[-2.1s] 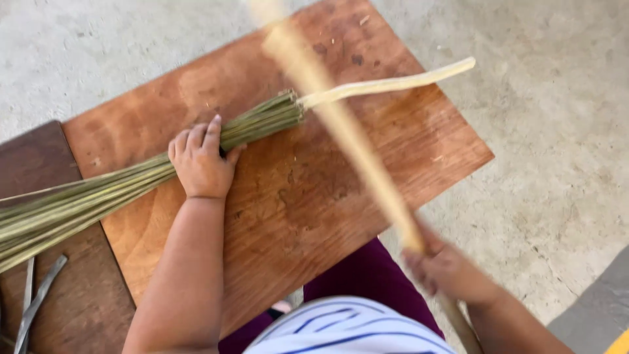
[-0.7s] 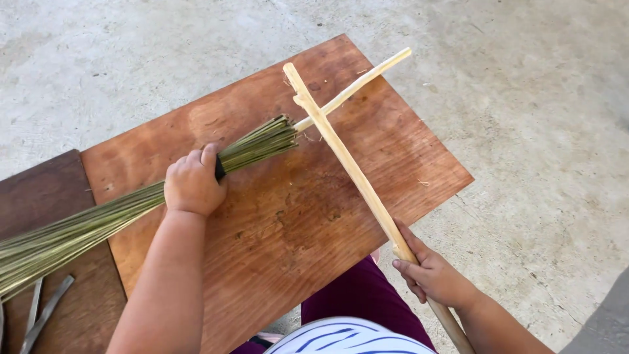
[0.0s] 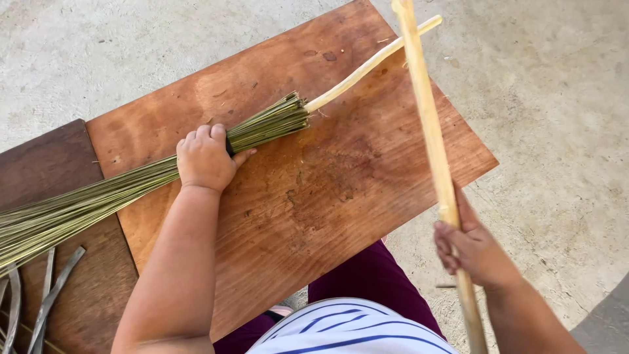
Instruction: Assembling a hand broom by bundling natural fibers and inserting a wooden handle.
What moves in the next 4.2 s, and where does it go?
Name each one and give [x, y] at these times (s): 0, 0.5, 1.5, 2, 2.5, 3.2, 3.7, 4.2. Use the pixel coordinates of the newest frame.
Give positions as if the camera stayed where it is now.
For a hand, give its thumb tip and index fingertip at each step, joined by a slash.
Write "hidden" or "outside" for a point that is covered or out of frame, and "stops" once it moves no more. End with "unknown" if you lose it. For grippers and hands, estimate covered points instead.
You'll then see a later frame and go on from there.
green fiber broom with black binding and wooden handle: [218, 148] [212, 146] hidden hidden outside outside [208, 68] [214, 101]
pale wooden stick with knots: [440, 177] [388, 205] [466, 157] [449, 208] stops
right hand: [430, 235]/[433, 196] [406, 255]/[403, 208] [470, 185]/[476, 153] [372, 132]/[397, 85] [283, 203]/[279, 211] [519, 234]/[501, 206] unknown

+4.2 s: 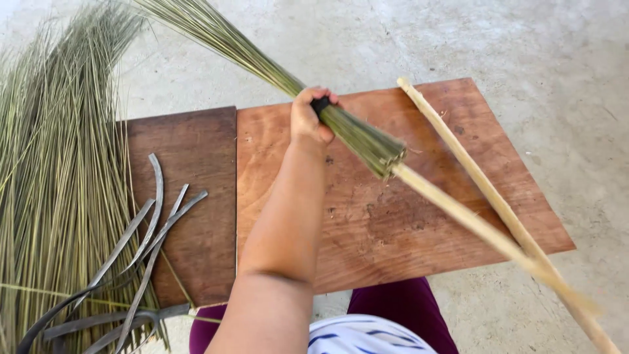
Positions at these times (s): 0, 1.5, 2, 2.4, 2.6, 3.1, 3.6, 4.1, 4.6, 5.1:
green fiber broom with black binding and wooden handle: [318, 104] [308, 98] [282, 87] [293, 69] [310, 75] [351, 15] [356, 64] [371, 89] [378, 142] [399, 169]
left hand: [322, 89]/[321, 90] [311, 88]/[309, 88] [291, 74]/[288, 70] [321, 78]/[313, 71] [339, 86]/[334, 76] [382, 56]/[372, 57] [361, 7]/[354, 16] [369, 47]/[365, 49] [362, 67]/[358, 76] [358, 88]/[331, 60]

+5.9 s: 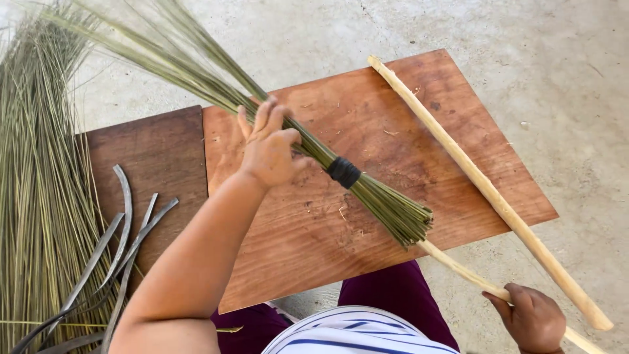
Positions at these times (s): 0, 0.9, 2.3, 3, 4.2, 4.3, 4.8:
green fiber broom with black binding and wooden handle: [343, 172] [268, 109] [319, 131] [375, 175] [366, 158] [373, 158] [367, 152]
left hand: [315, 162]/[300, 138] [246, 81]/[249, 87] [225, 89]/[230, 79] [288, 114]/[219, 83] [364, 151]/[313, 115] [369, 153]/[318, 113] [331, 137]/[295, 112]
right hand: [488, 294]/[512, 289] [514, 274]/[538, 244] [509, 279]/[491, 266] [475, 294]/[480, 291] [478, 282]/[488, 303] [478, 281]/[487, 300] [457, 276]/[460, 292]

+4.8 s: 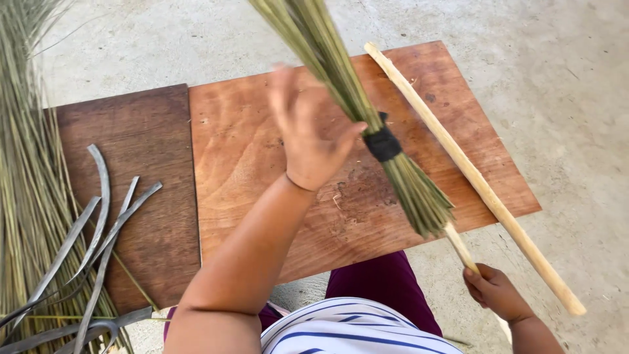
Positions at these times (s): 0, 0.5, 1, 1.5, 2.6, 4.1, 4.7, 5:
green fiber broom with black binding and wooden handle: [381, 144] [298, 109] [284, 88] [290, 92] [281, 76] [322, 146] [334, 154] [329, 151]
left hand: [367, 122]/[334, 93] [300, 89]/[299, 91] [283, 69]/[282, 75] [291, 77]/[289, 76] [319, 82]/[317, 88] [395, 163]/[394, 139] [400, 173]/[406, 147] [397, 174]/[397, 153]
right hand: [465, 271]/[467, 287] [446, 264]/[452, 251] [437, 263]/[440, 238] [433, 298]/[437, 284] [440, 248]/[450, 245] [416, 228]/[442, 185] [390, 184]/[423, 167] [393, 208]/[432, 164]

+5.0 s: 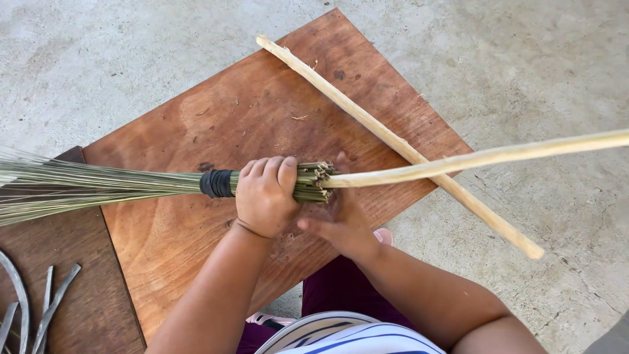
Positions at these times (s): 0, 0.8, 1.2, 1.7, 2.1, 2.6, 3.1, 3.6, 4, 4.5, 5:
green fiber broom with black binding and wooden handle: [216, 183] [208, 175] [205, 175] [185, 123] [210, 147] [231, 180] [225, 193] [229, 195] [226, 197] [215, 196] [219, 203]
pale wooden stick with knots: [399, 146] [410, 145] [406, 147] [475, 212] [434, 167] [369, 96] [275, 130] stops
left hand: [303, 181]/[294, 159] [280, 191]/[285, 160] [270, 201]/[283, 171] [265, 112]/[253, 83] [276, 145]/[273, 127] [273, 211]/[259, 147] [276, 212]/[243, 185] [274, 212]/[245, 186] [270, 212]/[242, 185] [264, 210]/[233, 182] [268, 222]/[243, 190]
right hand: [303, 222]/[340, 156] [408, 196]/[427, 156] [422, 176]/[428, 149] [545, 288]/[528, 272] unknown

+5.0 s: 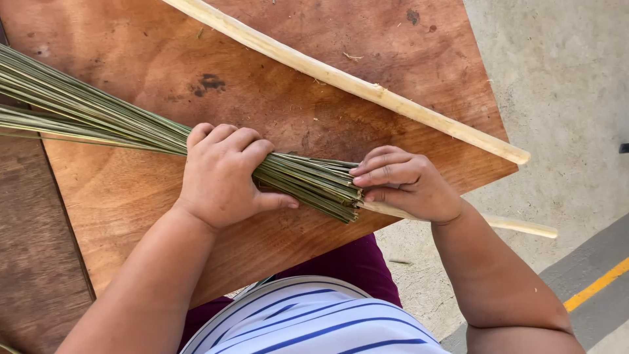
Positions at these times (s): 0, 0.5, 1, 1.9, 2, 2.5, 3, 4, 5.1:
green fiber broom with black binding and wooden handle: [229, 155] [228, 159] [215, 113] [206, 105] [204, 102] [207, 110] [204, 117] [229, 134] [226, 133]
left hand: [294, 208]/[269, 148] [294, 207]/[268, 152] [279, 172]/[256, 106] [276, 171]/[250, 102] [276, 169]/[250, 104] [275, 170]/[248, 104] [259, 164]/[248, 99] [255, 136]/[256, 128] [251, 152]/[239, 109]
right hand: [366, 204]/[356, 183] [364, 210]/[356, 190] [348, 178]/[342, 158] [336, 167]/[337, 147] [336, 166]/[338, 146] [339, 173]/[337, 149] [351, 186]/[352, 129] [477, 106]/[419, 47] [299, 169]/[291, 150]

